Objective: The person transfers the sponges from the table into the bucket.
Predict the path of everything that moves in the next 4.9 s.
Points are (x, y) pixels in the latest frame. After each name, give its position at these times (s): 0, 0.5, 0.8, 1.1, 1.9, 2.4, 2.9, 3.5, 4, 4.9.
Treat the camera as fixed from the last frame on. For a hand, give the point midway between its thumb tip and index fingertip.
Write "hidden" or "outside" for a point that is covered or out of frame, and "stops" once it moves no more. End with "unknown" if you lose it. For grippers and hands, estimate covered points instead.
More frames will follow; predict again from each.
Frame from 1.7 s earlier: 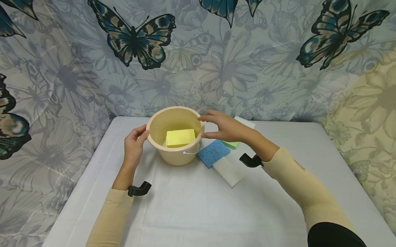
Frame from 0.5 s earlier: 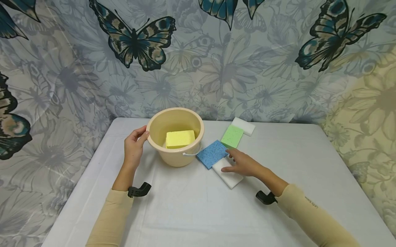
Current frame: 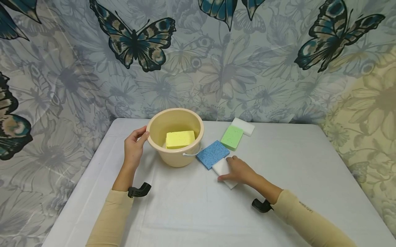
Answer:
white sponge: (227, 173) (226, 174) (228, 172) (230, 170) (229, 155) (229, 142) (223, 127) (210, 111) (196, 110) (180, 128)
right hand: (229, 171) (229, 171) (231, 168) (232, 167) (233, 152) (232, 140) (225, 126) (213, 110) (198, 109) (180, 127)

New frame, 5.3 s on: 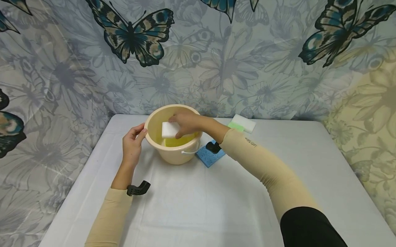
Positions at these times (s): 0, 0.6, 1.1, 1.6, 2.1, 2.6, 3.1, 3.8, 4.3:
right hand: (177, 130) (173, 126) (174, 121) (182, 113) (199, 106) (218, 105) (234, 108) (246, 113) (250, 117)

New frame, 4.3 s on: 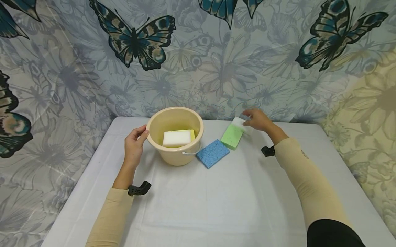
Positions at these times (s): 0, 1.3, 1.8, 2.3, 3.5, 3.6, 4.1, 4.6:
white sponge: (243, 126) (242, 124) (243, 124) (243, 123) (243, 121) (242, 120) (240, 116) (237, 109)
right hand: (249, 119) (252, 126) (253, 126) (253, 125) (252, 121) (251, 121) (249, 116) (245, 110)

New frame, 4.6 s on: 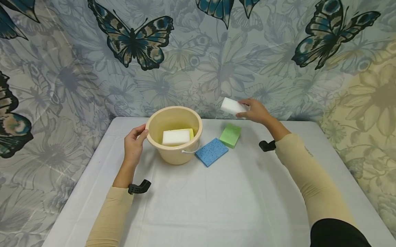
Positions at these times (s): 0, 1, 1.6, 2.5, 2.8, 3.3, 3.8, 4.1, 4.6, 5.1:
white sponge: (235, 108) (217, 98) (196, 101) (174, 120) (173, 125) (174, 132) stops
right hand: (243, 108) (226, 98) (205, 101) (182, 120) (180, 124) (179, 128) (179, 124) (182, 120) (191, 114) (204, 111)

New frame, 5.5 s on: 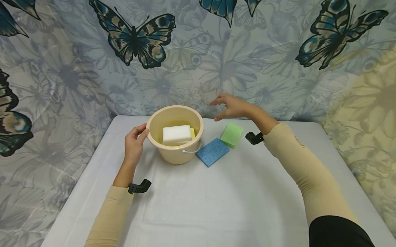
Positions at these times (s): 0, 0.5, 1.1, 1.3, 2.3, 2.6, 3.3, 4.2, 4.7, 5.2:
green sponge: (232, 135) (232, 135) (232, 135) (233, 137) (233, 138) (234, 138) (233, 129) (226, 113) (218, 107) (211, 103)
right hand: (217, 112) (225, 122) (232, 138) (235, 140) (236, 138) (236, 138) (235, 127) (227, 111) (219, 104) (211, 100)

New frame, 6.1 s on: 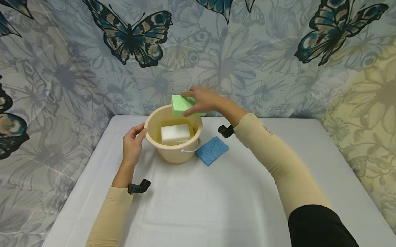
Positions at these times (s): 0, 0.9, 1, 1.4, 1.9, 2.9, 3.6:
green sponge: (187, 106) (174, 126) (175, 127) stops
right hand: (187, 105) (173, 123) (173, 125) (172, 126) (174, 122) (189, 113) (209, 120)

